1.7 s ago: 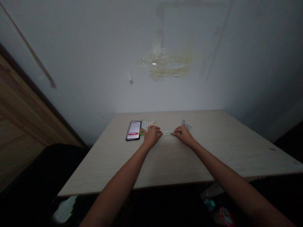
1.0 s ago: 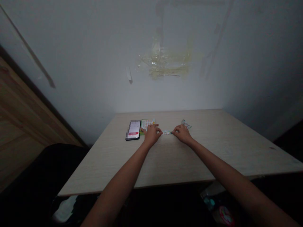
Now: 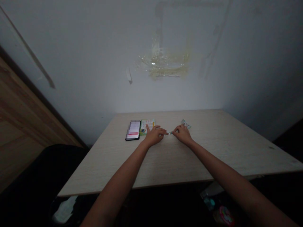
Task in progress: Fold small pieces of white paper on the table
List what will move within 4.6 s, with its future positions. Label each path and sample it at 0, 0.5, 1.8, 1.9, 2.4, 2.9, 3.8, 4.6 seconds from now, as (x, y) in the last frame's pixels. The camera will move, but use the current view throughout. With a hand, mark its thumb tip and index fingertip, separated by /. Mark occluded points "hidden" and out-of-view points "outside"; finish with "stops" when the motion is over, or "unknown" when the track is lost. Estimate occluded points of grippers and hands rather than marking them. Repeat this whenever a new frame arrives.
right hand: (173, 131)/(174, 132) (171, 133)/(170, 133) (171, 133)/(169, 131) (171, 132)/(169, 131) (172, 131)/(170, 128) (170, 133)/(169, 132) (169, 136)/(170, 133) (169, 138)/(170, 133)

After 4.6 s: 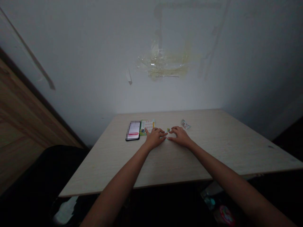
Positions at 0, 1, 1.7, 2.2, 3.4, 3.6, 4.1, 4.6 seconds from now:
right hand: (168, 138)/(170, 133) (168, 140)/(170, 133) (171, 137)/(169, 135) (171, 134)/(170, 133) stops

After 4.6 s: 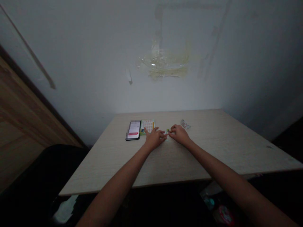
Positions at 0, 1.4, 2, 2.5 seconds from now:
right hand: (168, 134)/(169, 133) (168, 141)/(168, 132) (171, 136)/(169, 136) (170, 132)/(169, 131)

